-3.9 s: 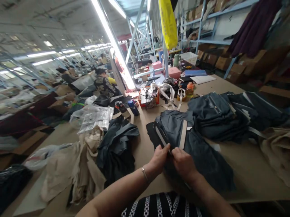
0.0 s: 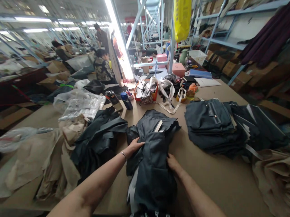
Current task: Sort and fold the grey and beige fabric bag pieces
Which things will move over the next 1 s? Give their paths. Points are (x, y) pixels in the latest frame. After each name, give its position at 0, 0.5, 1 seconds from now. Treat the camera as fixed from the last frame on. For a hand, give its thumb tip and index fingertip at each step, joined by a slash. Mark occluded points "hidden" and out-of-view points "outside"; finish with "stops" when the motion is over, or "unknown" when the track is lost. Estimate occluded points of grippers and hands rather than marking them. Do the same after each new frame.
dark grey fabric bag piece: (154, 169) (212, 172) (206, 176)
dark grey fabric bag piece: (163, 128) (163, 128) (166, 158)
right hand: (163, 153)/(161, 154) (227, 166)/(232, 163) (153, 137)/(153, 140)

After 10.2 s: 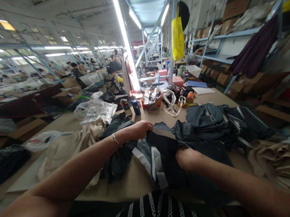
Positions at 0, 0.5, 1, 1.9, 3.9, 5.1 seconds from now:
dark grey fabric bag piece: (169, 158) (177, 148) (212, 180) (212, 180) hidden hidden
dark grey fabric bag piece: hidden hidden (169, 157) (162, 153) (205, 161) (205, 161)
right hand: (176, 164)/(178, 166) (187, 120)/(182, 123) (197, 154)/(195, 152) (162, 155)/(160, 152) unknown

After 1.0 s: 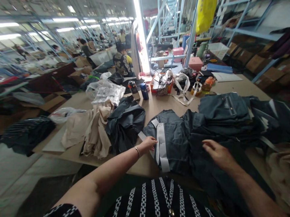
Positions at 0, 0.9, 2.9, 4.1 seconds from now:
dark grey fabric bag piece: (173, 145) (167, 140) (216, 157) (216, 157)
left hand: (159, 142)/(157, 142) (160, 135)/(157, 132) (158, 128)/(158, 127) (168, 128)/(166, 128)
right hand: (205, 147)/(204, 144) (167, 142)/(165, 140) unknown

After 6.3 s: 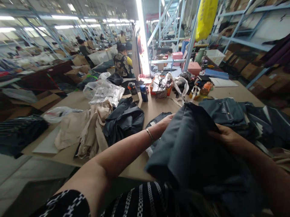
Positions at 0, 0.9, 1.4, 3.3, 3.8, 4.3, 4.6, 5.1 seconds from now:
dark grey fabric bag piece: (193, 151) (215, 162) (215, 162) hidden hidden hidden hidden hidden
dark grey fabric bag piece: hidden (170, 140) (170, 142) (209, 140) (195, 155) (214, 162) stops
dark grey fabric bag piece: hidden hidden hidden (154, 144) (154, 144) (163, 142) (164, 139) (161, 143)
left hand: (178, 122)/(178, 119) (155, 139)/(155, 140) (165, 134)/(166, 135) (172, 116)/(176, 111) (178, 127)/(180, 124) (146, 147)/(146, 148) (152, 144)/(151, 144) (153, 140)/(152, 141)
right hand: (210, 134)/(204, 132) (165, 137)/(164, 140) (166, 140)/(168, 130) unknown

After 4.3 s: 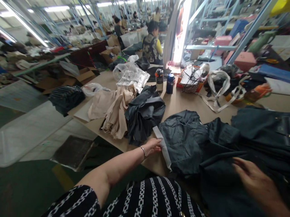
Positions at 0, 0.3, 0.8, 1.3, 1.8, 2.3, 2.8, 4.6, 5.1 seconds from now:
dark grey fabric bag piece: (181, 142) (186, 141) (183, 145) (184, 147) (189, 146) (191, 148) (196, 153) (255, 189) (274, 203)
dark grey fabric bag piece: hidden hidden hidden hidden (172, 127) (172, 127) (172, 127) (172, 127) (182, 141)
left hand: (161, 140)/(161, 142) (169, 140)/(168, 140) (172, 137)/(171, 138) (181, 140)/(175, 137) (186, 145)/(185, 144) (192, 154)/(186, 151) (199, 155)/(194, 154) (263, 137)/(268, 134) (171, 151)/(168, 150)

